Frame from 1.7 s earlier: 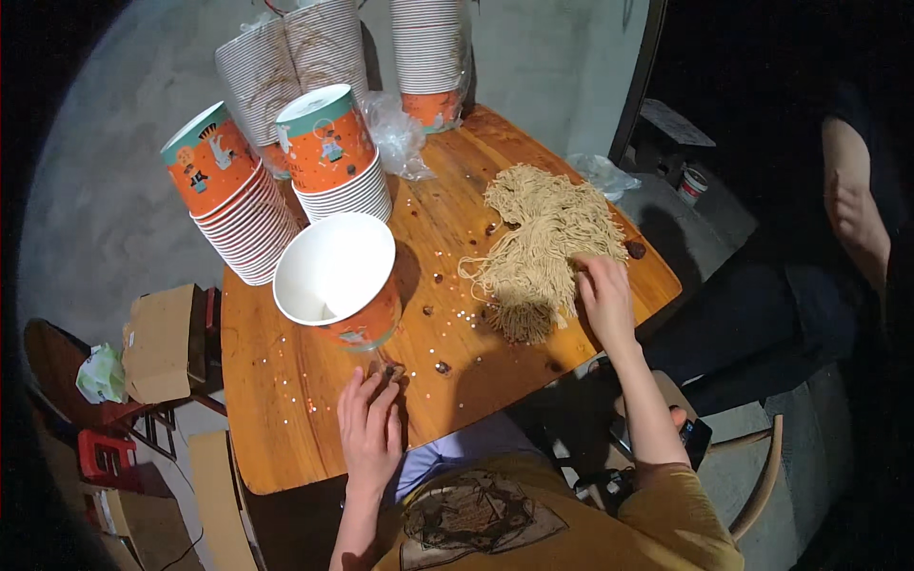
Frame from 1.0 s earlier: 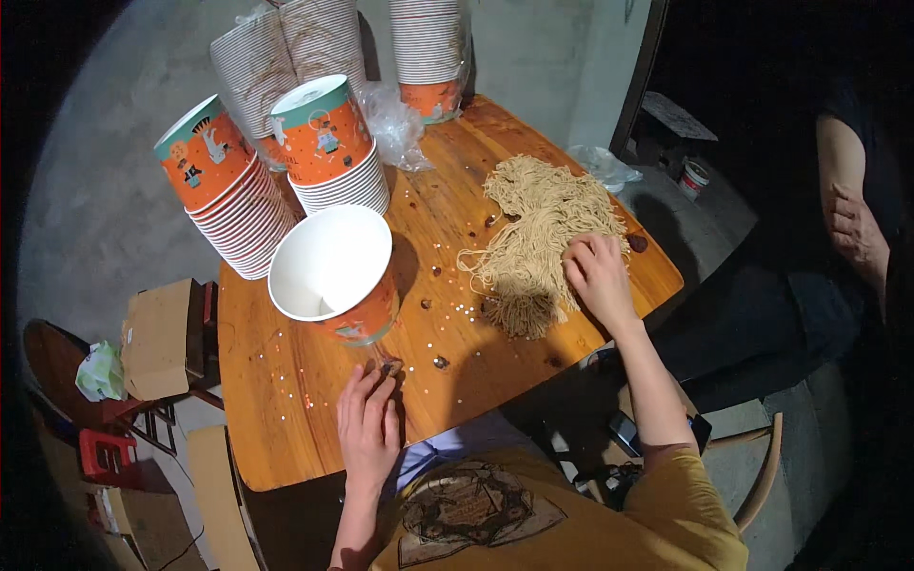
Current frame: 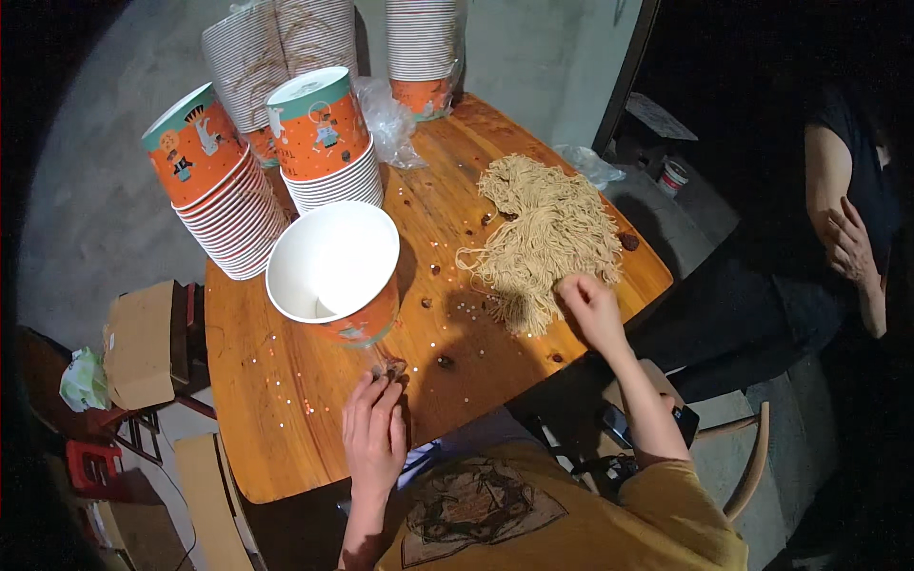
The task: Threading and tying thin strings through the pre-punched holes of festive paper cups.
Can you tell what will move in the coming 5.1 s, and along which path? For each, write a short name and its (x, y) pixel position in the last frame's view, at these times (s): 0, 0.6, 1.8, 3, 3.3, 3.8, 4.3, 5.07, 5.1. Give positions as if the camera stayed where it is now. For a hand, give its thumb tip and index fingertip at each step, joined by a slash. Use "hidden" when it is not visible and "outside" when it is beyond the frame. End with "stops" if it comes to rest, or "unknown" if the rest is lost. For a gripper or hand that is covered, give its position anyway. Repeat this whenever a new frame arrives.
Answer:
orange paper cup with white interior: (337, 274) (337, 274) (337, 274) (337, 274) (337, 274) (347, 269) (347, 261) (354, 259) (355, 259)
thin tan string: hidden hidden (444, 395) (366, 383) (401, 373) (399, 279) (391, 269) (404, 272) (405, 271)
left hand: (393, 409)/(395, 389) (395, 406)/(396, 387) (418, 427)/(433, 424) (343, 399)/(338, 385) (304, 353)/(308, 316) (332, 287)/(341, 258) (359, 288)/(367, 256) (382, 285)/(384, 253) (382, 285)/(384, 254)
right hand: (568, 283)/(568, 286) (572, 230)/(578, 233) (454, 360)/(453, 360) (385, 394)/(390, 384) (395, 381)/(397, 372) (402, 286)/(409, 284) (396, 275)/(404, 265) (404, 272)/(414, 261) (404, 272)/(414, 261)

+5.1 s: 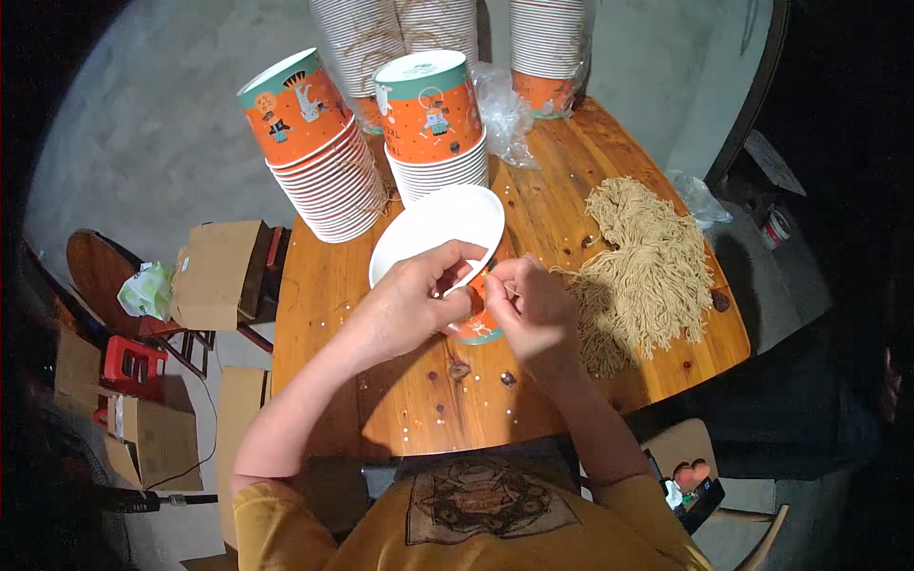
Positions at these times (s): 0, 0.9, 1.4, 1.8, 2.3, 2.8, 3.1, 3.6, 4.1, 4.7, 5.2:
orange paper cup with white interior: (446, 257) (465, 272) (462, 265) (456, 267) stops
thin tan string: (493, 285) (524, 306) (509, 272) (513, 274) (522, 285) (515, 297) (524, 275) (530, 281) (521, 294) (516, 284) (512, 287)
left hand: (465, 296)/(475, 262) (491, 259)/(483, 268) (506, 285)/(500, 274) (512, 295)/(501, 293) (502, 291)/(504, 291) (513, 284)/(518, 285) (508, 292)/(511, 292) (517, 283)/(517, 293) (517, 285)/(518, 294) (502, 296)/(510, 280) (500, 303)/(507, 263)
right hand: (491, 285)/(504, 279) (534, 287)/(539, 283) (515, 287)/(516, 290) (515, 282)/(512, 290) (536, 290)/(539, 283) (531, 302)/(533, 294) (526, 272)/(527, 263) (541, 283)/(543, 277) (519, 312)/(530, 306) (530, 303)/(532, 292) (528, 292)/(531, 293)

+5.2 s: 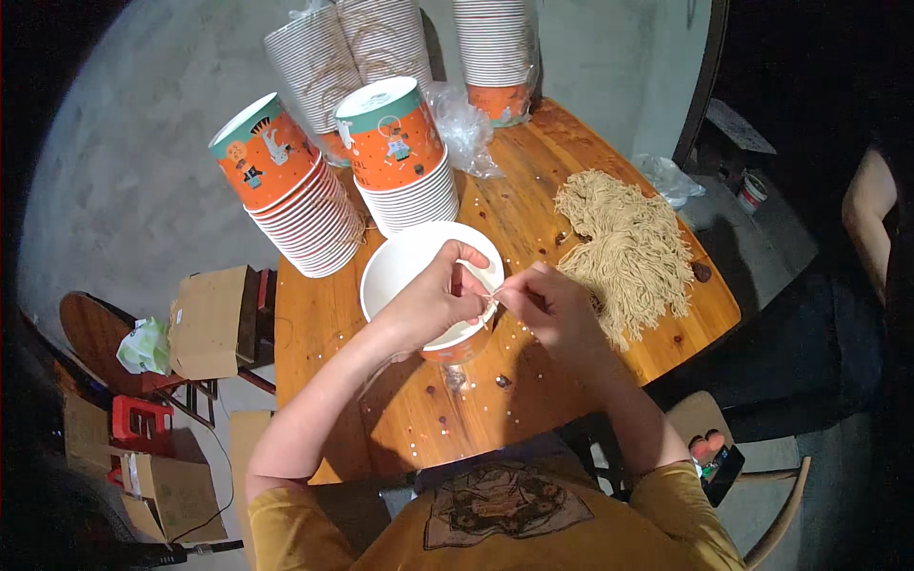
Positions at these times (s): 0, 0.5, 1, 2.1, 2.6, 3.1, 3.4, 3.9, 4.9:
left hand: (481, 310)/(482, 271) (474, 302)/(486, 264) (484, 305)/(484, 301) (490, 304)/(490, 279) (493, 301)/(487, 276) (492, 302)/(485, 279) (491, 308)/(492, 280) (476, 306)/(477, 297) (473, 302)/(472, 297)
right hand: (505, 295)/(509, 295) (497, 300)/(509, 295) (499, 302)/(510, 298) (506, 305)/(512, 299) (505, 307)/(509, 300) (506, 296)/(506, 300) (505, 302)/(511, 298) (506, 304)/(509, 305) (500, 318)/(509, 305)

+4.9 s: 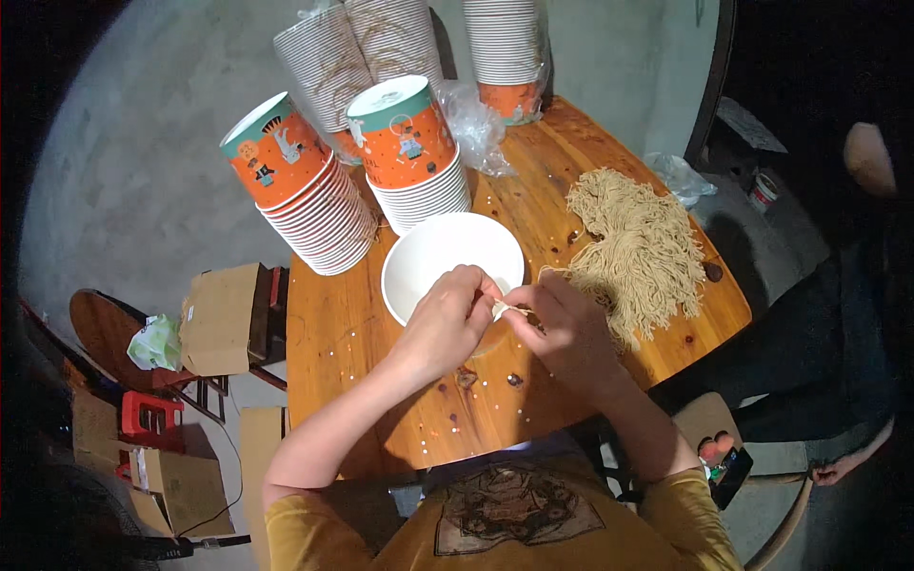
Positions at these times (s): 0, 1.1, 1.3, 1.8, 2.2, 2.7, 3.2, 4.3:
orange paper cup with white interior: (453, 280) (451, 280) (455, 279) (464, 284) (469, 271) (462, 273) (463, 270) (440, 288)
thin tan string: (506, 307) (509, 313) (515, 308) (472, 303) (469, 280) (465, 278) (462, 276) (498, 232)
left hand: (486, 300)/(486, 295) (485, 295)/(478, 286) (483, 325)/(473, 312) (462, 331)/(453, 321) (468, 313)/(458, 310) (468, 330)/(455, 318) (462, 330)/(455, 314) (371, 279)/(376, 267)
right hand: (514, 316)/(522, 303) (530, 323)/(534, 313) (545, 314)/(548, 304) (478, 286)/(480, 279) (475, 254)/(475, 250) (470, 249)/(476, 251) (468, 247)/(475, 245) (651, 226)/(644, 202)

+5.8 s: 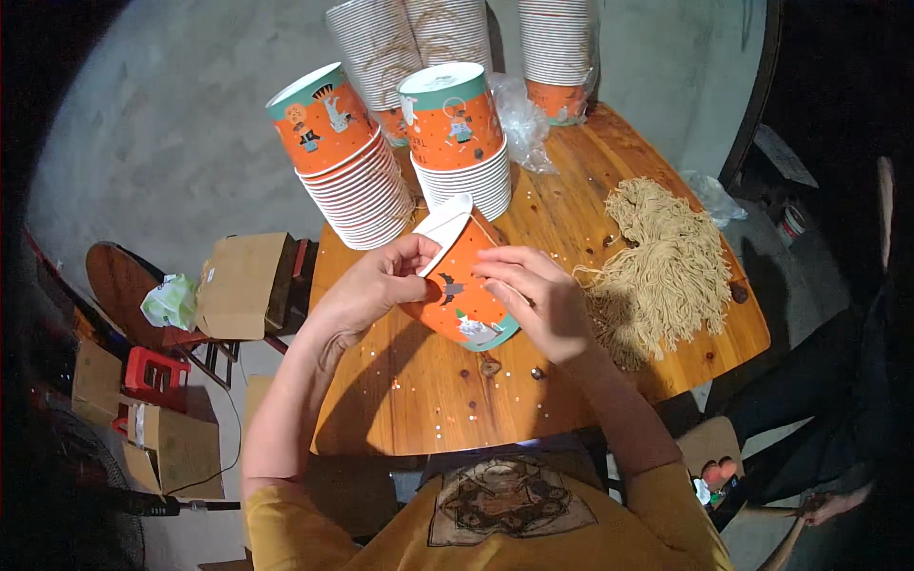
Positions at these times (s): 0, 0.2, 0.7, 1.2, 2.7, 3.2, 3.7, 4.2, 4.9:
orange paper cup with white interior: (460, 278) (466, 277) (479, 273) (482, 256) (486, 264) stops
thin tan string: (490, 240) (502, 240) (537, 247) (537, 253) (534, 268) (544, 252) stops
left hand: (432, 291)/(445, 259) (445, 298)/(457, 270) (463, 302)/(482, 281) (507, 344)/(510, 296) (482, 313)/(479, 297) (488, 308)/(500, 291) (490, 309)/(506, 285) (494, 294)/(509, 281) (514, 276)/(505, 274)
right hand: (495, 285)/(483, 266) (497, 292)/(484, 266) (517, 302)/(516, 304) (516, 335)/(523, 334) (539, 335)/(541, 334) (520, 322)/(532, 323) (511, 316)/(523, 320) (511, 310)/(519, 311) (530, 314)/(535, 306)

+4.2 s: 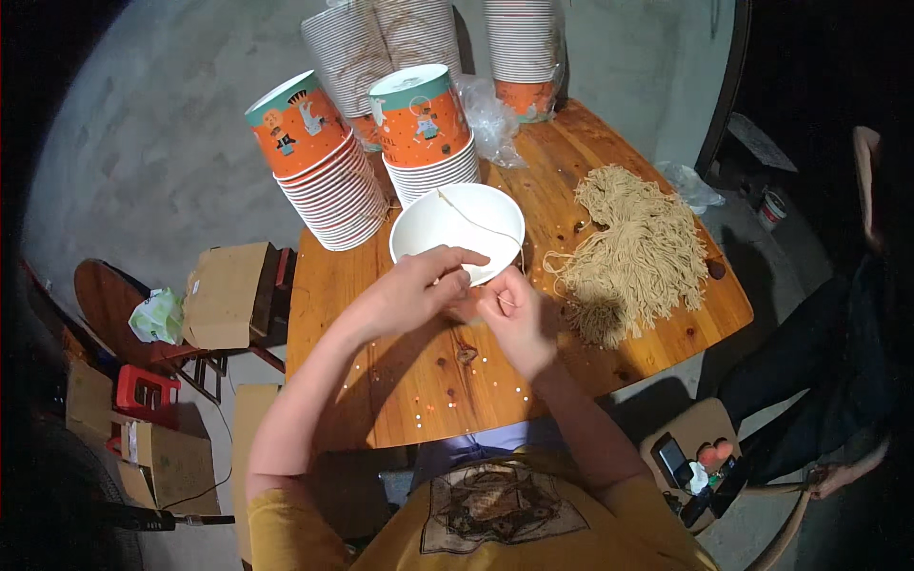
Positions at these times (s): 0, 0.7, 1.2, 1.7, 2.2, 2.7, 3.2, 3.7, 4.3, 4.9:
orange paper cup with white interior: (457, 247) (454, 250) (459, 246) (453, 265) stops
thin tan string: (510, 238) (510, 242) (492, 229) (487, 259) (506, 258) (514, 247) (468, 232) (500, 238) (507, 245) (516, 264)
left hand: (463, 280)/(478, 268) (482, 261)/(474, 260) (474, 263)/(472, 258) (504, 273)/(505, 269) (502, 246)/(503, 245) (502, 261)/(511, 259) (509, 265)/(515, 266) (512, 262)/(516, 266) (506, 259)/(514, 256) (499, 269)/(497, 252)
right hand: (483, 296)/(490, 297) (500, 298)/(505, 289) (492, 266)/(496, 271) (507, 255)/(497, 249) (515, 258)/(518, 253) (523, 249)/(519, 241) (508, 231)/(502, 229) (529, 266)/(534, 258) (515, 280)/(515, 270) (516, 274)/(520, 264)

